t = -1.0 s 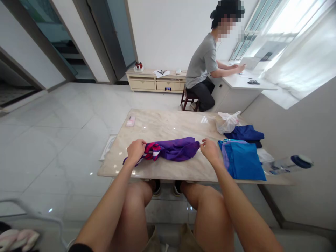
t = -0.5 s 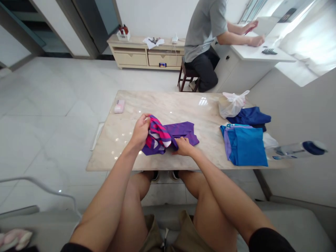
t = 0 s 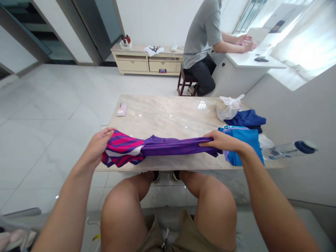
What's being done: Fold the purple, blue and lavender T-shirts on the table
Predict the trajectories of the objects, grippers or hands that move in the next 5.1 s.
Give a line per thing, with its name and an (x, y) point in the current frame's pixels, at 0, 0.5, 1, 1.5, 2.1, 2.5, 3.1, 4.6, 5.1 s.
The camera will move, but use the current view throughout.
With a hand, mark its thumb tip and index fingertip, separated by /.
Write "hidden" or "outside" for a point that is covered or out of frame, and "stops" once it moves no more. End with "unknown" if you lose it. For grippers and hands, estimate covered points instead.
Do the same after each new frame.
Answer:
purple T-shirt with pink striped sleeve: (160, 148) (175, 143) (175, 146) (188, 132) (188, 144) (169, 128) (174, 141) (172, 142) (173, 146)
left hand: (116, 127)/(115, 129) (147, 116)/(145, 109) (155, 144)/(153, 137) (168, 146)/(170, 140) (176, 136)/(172, 129) (155, 118)/(151, 111) (150, 158)/(150, 156) (157, 154)/(155, 149) (149, 197)/(153, 182)
right hand: (198, 142)/(204, 146) (203, 122)/(204, 119) (177, 136)/(174, 129) (187, 131)/(193, 126) (193, 142)/(195, 135) (183, 125)/(185, 118) (198, 156)/(197, 155) (187, 153)/(188, 147) (203, 191)/(197, 178)

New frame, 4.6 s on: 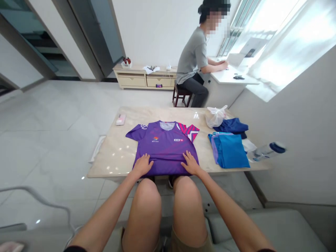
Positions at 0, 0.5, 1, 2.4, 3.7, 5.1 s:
left hand: (152, 160)/(151, 155) (143, 196)/(147, 183) (145, 197)/(150, 189) (143, 195)/(146, 187) (159, 171)/(159, 171) (154, 154)/(151, 153)
right hand: (180, 158)/(182, 154) (192, 190)/(188, 179) (178, 193)/(175, 189) (191, 195)/(185, 192) (181, 170)/(179, 170) (182, 146)/(183, 149)

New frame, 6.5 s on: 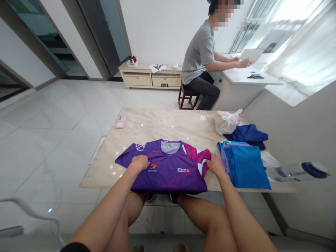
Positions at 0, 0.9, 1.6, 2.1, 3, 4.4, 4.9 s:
left hand: (151, 163)/(146, 161) (159, 161)/(156, 157) (161, 160)/(157, 157) (160, 160)/(157, 156) (161, 161)/(156, 157) (176, 162)/(175, 162) (166, 162)/(165, 161)
right hand: (207, 159)/(210, 154) (204, 156)/(206, 157) (204, 153)/(206, 154) (210, 155)/(213, 156) (208, 154)/(202, 156) (196, 156)/(195, 154) (189, 155)/(189, 155)

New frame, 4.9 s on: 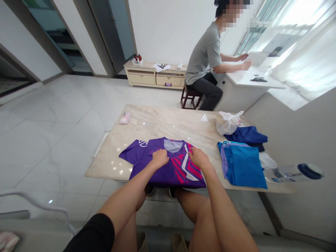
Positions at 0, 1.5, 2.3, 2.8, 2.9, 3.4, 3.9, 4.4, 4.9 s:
purple T-shirt with pink striped sleeve: (166, 165) (166, 163) (171, 163) (169, 165) (170, 165) (169, 158) (170, 144) (170, 153) (170, 154)
left hand: (167, 157)/(166, 157) (132, 150)/(132, 149) (158, 165)/(160, 155) (155, 145)/(152, 140) (156, 145)/(153, 142) (152, 131)/(151, 130) (147, 129)/(146, 129) (147, 167)/(149, 169) (145, 211)/(151, 211)
right hand: (189, 152)/(190, 152) (186, 148)/(189, 148) (199, 156)/(195, 154) (195, 154)/(197, 147) (194, 154)/(196, 147) (193, 134)/(195, 135) (198, 130)/(198, 126) (205, 162)/(203, 162) (199, 216)/(195, 202)

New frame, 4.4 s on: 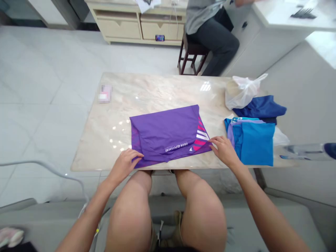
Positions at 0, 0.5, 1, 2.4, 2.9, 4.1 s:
left hand: (142, 157)/(144, 158) (143, 221)/(150, 216) (127, 219)/(133, 209) (121, 212)/(129, 199) (137, 200)/(141, 192) (135, 186)/(138, 187)
right hand: (209, 145)/(206, 144) (208, 217)/(201, 199) (198, 226)/(199, 205) (204, 219)/(201, 199) (208, 196)/(204, 183) (199, 132)/(209, 132)

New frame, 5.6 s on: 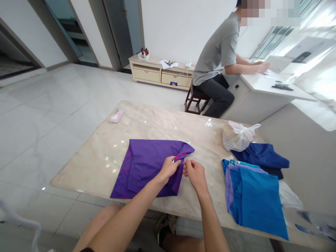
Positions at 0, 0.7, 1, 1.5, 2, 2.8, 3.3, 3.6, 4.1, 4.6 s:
purple T-shirt with pink striped sleeve: (151, 167) (153, 176) (144, 175) (145, 176) (146, 176) (150, 177) (148, 176) (144, 179) (144, 178) (146, 172)
left hand: (182, 161)/(181, 162) (180, 191)/(182, 193) (159, 184)/(161, 183) (142, 176)/(143, 176) (137, 178)/(140, 173) (133, 173)/(129, 168) (120, 181)/(122, 181) (124, 174)/(122, 172) (138, 163)/(134, 164) (127, 164)/(131, 159)
right hand: (185, 160)/(181, 165) (197, 151)/(197, 155) (183, 143)/(181, 150) (165, 141)/(163, 148) (161, 144)/(158, 150) (176, 160)/(173, 164) (178, 166)/(179, 170) (174, 169)/(173, 176) (155, 175)/(162, 183) (163, 166)/(165, 168)

